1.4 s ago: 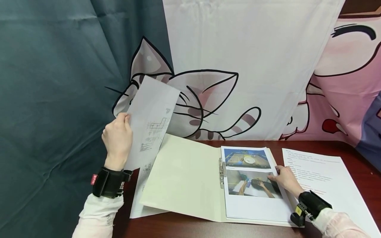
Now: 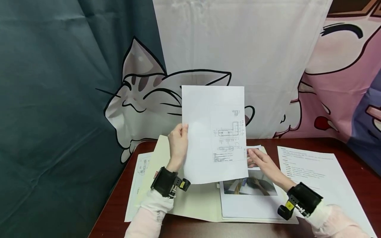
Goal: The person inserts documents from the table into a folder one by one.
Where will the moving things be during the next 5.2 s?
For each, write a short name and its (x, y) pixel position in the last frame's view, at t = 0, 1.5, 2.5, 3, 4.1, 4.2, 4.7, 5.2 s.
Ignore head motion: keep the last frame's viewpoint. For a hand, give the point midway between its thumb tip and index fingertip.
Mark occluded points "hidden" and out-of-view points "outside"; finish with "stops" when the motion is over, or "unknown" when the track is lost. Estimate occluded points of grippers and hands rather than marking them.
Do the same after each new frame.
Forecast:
white sheet with a small technical drawing: (214, 134) (256, 155) (250, 172) (248, 175) (248, 179) stops
left hand: (182, 130) (210, 170) unknown
right hand: (243, 151) (279, 168) (273, 180) (271, 183) (270, 185) (270, 184) (270, 184) (278, 170)

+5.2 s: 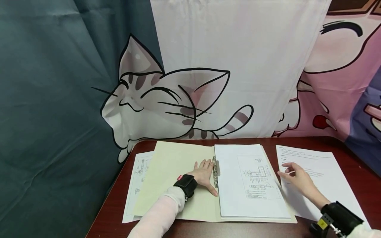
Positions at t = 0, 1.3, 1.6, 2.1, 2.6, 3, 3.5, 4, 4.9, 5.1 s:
white sheet with black and red text: (317, 183) (317, 183) (317, 183) (316, 177) (316, 172) (313, 162) (286, 167) (256, 171) (248, 177) (247, 178)

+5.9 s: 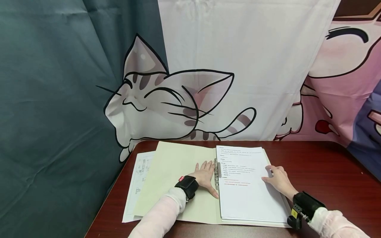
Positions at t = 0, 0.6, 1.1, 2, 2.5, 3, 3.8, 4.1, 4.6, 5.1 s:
white sheet with dense technical drawings: (138, 184) (138, 184) (138, 184) (138, 184) (138, 184) (143, 169) (142, 156) (144, 145) (158, 124) (184, 114)

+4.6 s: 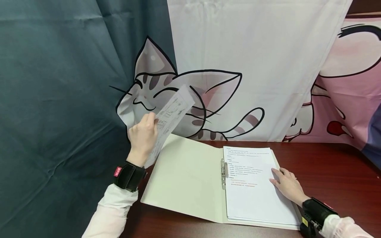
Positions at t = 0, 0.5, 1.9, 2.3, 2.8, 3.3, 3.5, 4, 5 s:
white sheet with dense technical drawings: (167, 122) (191, 113) (227, 134) (235, 138) (245, 141) (256, 155) (258, 161) (260, 171) (256, 179)
left hand: (151, 119) (172, 110) (207, 125) (211, 129) (210, 135) (213, 159) (214, 170) (216, 177) (218, 180)
right hand: (268, 176) (268, 176) (250, 148) (245, 147) (259, 146) (272, 157) (276, 162) (278, 169) (271, 174)

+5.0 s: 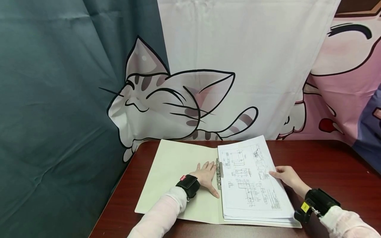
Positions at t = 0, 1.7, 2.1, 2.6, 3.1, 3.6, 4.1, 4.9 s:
right hand: (266, 173) (266, 167) (242, 162) (220, 159) (215, 157) (211, 158) (209, 164) (212, 175)

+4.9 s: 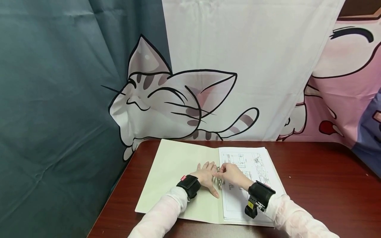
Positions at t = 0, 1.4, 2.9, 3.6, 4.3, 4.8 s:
cream folder with metal clip: (186, 170) (186, 170) (186, 170) (185, 179) (189, 172) (217, 168)
left hand: (213, 181) (213, 180) (203, 177) (155, 162) (173, 137) (208, 150)
right hand: (213, 175) (215, 190) (257, 177) (258, 176) (258, 175) (259, 172)

